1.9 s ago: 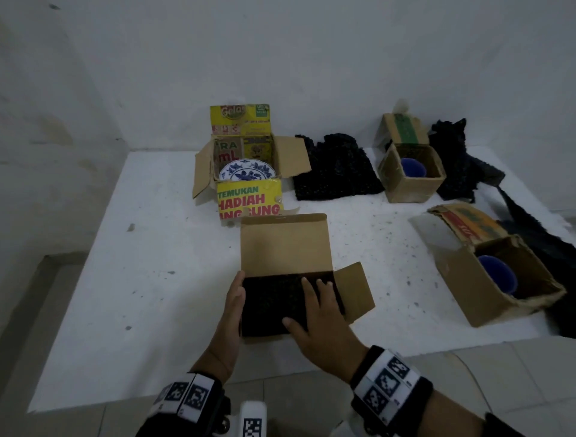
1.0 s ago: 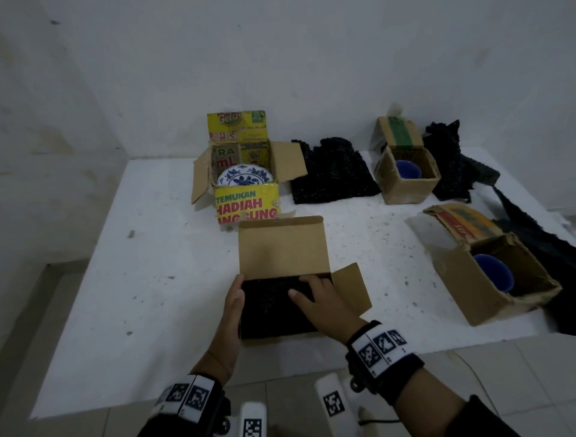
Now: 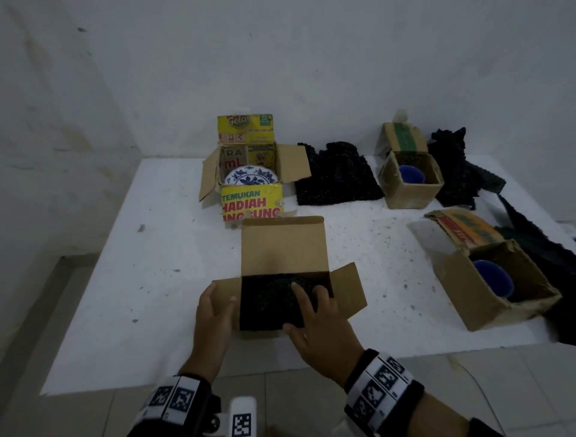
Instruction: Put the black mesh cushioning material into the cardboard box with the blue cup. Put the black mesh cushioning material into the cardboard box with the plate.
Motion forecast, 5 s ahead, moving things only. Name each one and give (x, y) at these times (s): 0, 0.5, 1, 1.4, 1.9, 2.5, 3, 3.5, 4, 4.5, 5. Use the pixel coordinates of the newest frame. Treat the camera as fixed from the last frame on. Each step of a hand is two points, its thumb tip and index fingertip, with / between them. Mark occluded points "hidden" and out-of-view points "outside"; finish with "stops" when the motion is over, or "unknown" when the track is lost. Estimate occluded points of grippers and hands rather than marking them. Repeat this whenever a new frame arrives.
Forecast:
left hand: (233, 296)/(216, 278) (218, 286)/(218, 266) (267, 316)/(254, 283) (267, 317)/(264, 297) (268, 325)/(265, 296) (270, 321)/(265, 290) (272, 325)/(231, 274) (252, 320)/(242, 281) (275, 328)/(243, 276) stops
right hand: (284, 324)/(294, 283) (339, 304)/(342, 272) (323, 306)/(315, 293) (314, 309)/(320, 267) (308, 306)/(338, 240) (310, 304)/(338, 245) (312, 308)/(320, 271) (340, 297)/(310, 287) (299, 325)/(309, 297) (283, 330)/(304, 306) (271, 335)/(298, 308)

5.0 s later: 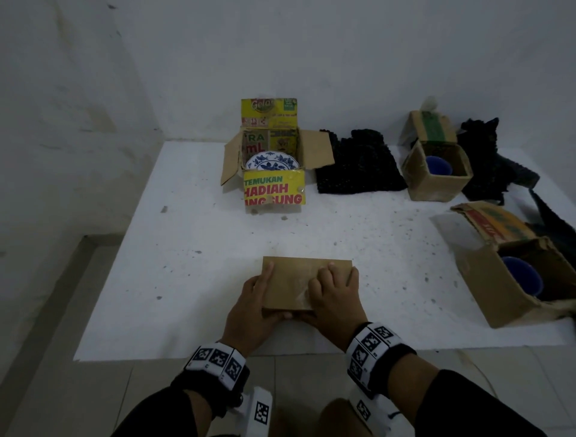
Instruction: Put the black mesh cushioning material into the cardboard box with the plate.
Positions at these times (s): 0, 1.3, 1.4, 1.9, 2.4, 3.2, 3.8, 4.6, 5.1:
plain brown cardboard box: (305, 284) (330, 272) (330, 272) hidden hidden hidden hidden hidden hidden
small black mesh piece: hidden hidden hidden (372, 154) (381, 135) (293, 112) (252, 139) (250, 146) (250, 152)
left hand: (296, 310)/(267, 261) (357, 198)/(355, 175) (370, 183)/(368, 160) (367, 157)/(372, 143) (373, 140)/(374, 133) (285, 111)/(288, 105) (236, 134)/(240, 131) (242, 152)/(239, 136) (241, 159)/(239, 141)
right hand: (291, 319)/(318, 295) (357, 204)/(356, 199) (368, 185)/(369, 177) (371, 166)/(379, 156) (388, 141)/(395, 137) (305, 99)/(293, 105) (258, 140)/(263, 137) (247, 159)/(247, 156) (267, 175)/(252, 152)

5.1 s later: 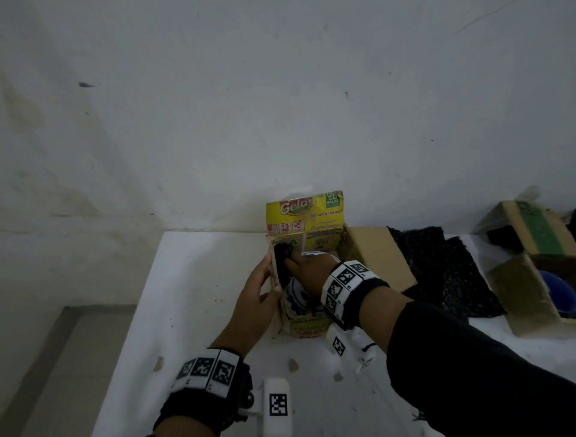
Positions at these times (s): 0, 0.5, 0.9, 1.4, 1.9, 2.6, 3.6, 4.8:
left hand: (275, 287)/(271, 255) (277, 287)/(272, 254) (277, 288)/(271, 254) (280, 283)/(277, 251) (278, 284)/(274, 252) (277, 288)/(272, 254) (314, 270)/(307, 231) (493, 237)/(520, 229)
right hand: (309, 297)/(286, 258) (302, 291)/(289, 264) (304, 290)/(285, 260) (307, 292)/(290, 258) (299, 297)/(280, 257) (302, 290)/(287, 268) (415, 264)/(404, 245) (509, 244)/(528, 236)

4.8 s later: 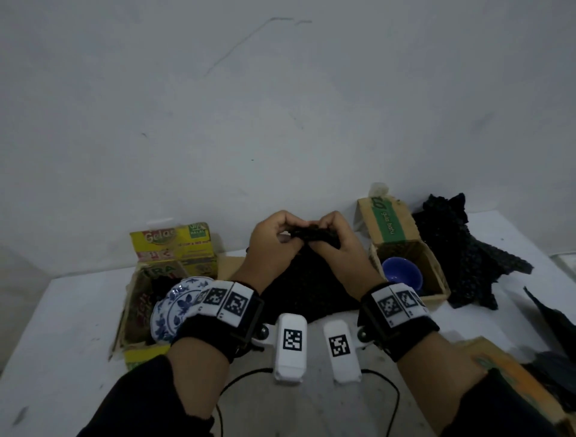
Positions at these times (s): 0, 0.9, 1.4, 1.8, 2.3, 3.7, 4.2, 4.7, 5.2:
small black mesh piece: (312, 235) (153, 322) (145, 333) (158, 331) (169, 332) (149, 341) hidden hidden hidden
small black mesh piece: hidden hidden hidden hidden hidden hidden hidden (286, 274) (296, 255)
left hand: (298, 239)/(306, 229) (118, 306)/(129, 280) (128, 310)/(133, 280) (131, 311)/(132, 279) (133, 308)/(133, 280) (128, 314)/(131, 281) (191, 276)/(197, 245) (275, 276)/(290, 254) (279, 255)/(289, 244)
right hand: (311, 243)/(318, 234) (154, 311)/(146, 323) (142, 330)/(141, 334) (156, 337)/(161, 338) (162, 321)/(176, 302) (133, 338)/(155, 332) (235, 274)/(232, 276) (274, 294)/(296, 270) (301, 259)/(307, 256)

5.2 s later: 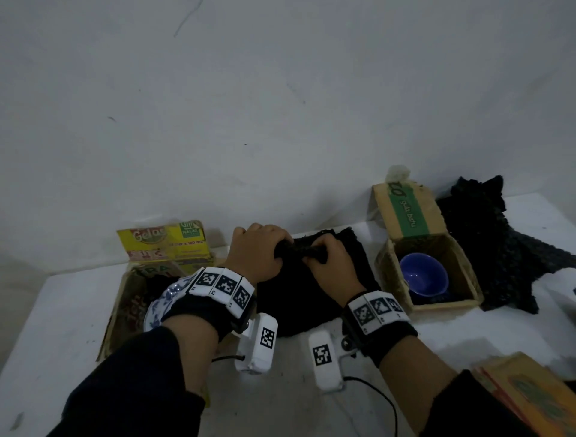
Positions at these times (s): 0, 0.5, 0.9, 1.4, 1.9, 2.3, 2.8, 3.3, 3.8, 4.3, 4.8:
small black mesh piece: (300, 252) (292, 224) (204, 254) (152, 276) (196, 269) (201, 270) (205, 270) (198, 271) (203, 275) (208, 279) (208, 279)
left hand: (280, 254)/(292, 240) (279, 223)/(283, 220) (195, 246)/(194, 239) (125, 281)/(132, 268) (125, 308)/(125, 272) (119, 310)/(119, 274) (122, 310)/(117, 274) (120, 312)/(117, 274) (122, 310)/(122, 274) (279, 285)/(283, 250) (311, 268)/(310, 243)
right hand: (306, 257)/(312, 254) (301, 238)/(317, 236) (220, 259)/(208, 256) (170, 280)/(164, 269) (189, 289)/(205, 278) (174, 335)/(202, 269) (177, 336)/(205, 271) (171, 339)/(194, 271) (163, 317)/(180, 281) (310, 257)/(301, 258) (322, 267)/(320, 247)

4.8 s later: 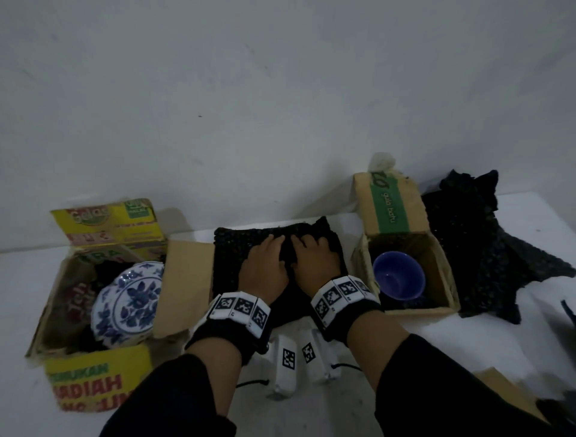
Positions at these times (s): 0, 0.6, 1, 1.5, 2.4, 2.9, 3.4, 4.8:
small black mesh piece: (288, 250) (288, 235) (202, 240) (121, 314) (126, 330) hidden hidden hidden
left hand: (280, 261)/(281, 234) (276, 236)/(279, 235) (190, 240)/(189, 241) (44, 302)/(61, 278) outside/(54, 284) (9, 304)/(56, 282) (140, 315)/(162, 279) (248, 301)/(255, 262)
right hand: (292, 260)/(294, 238) (289, 240)/(298, 240) (220, 240)/(198, 235) (142, 305)/(109, 306) (111, 324)/(143, 302) (72, 338)/(114, 328) (236, 279)/(248, 269) (323, 278)/(335, 227)

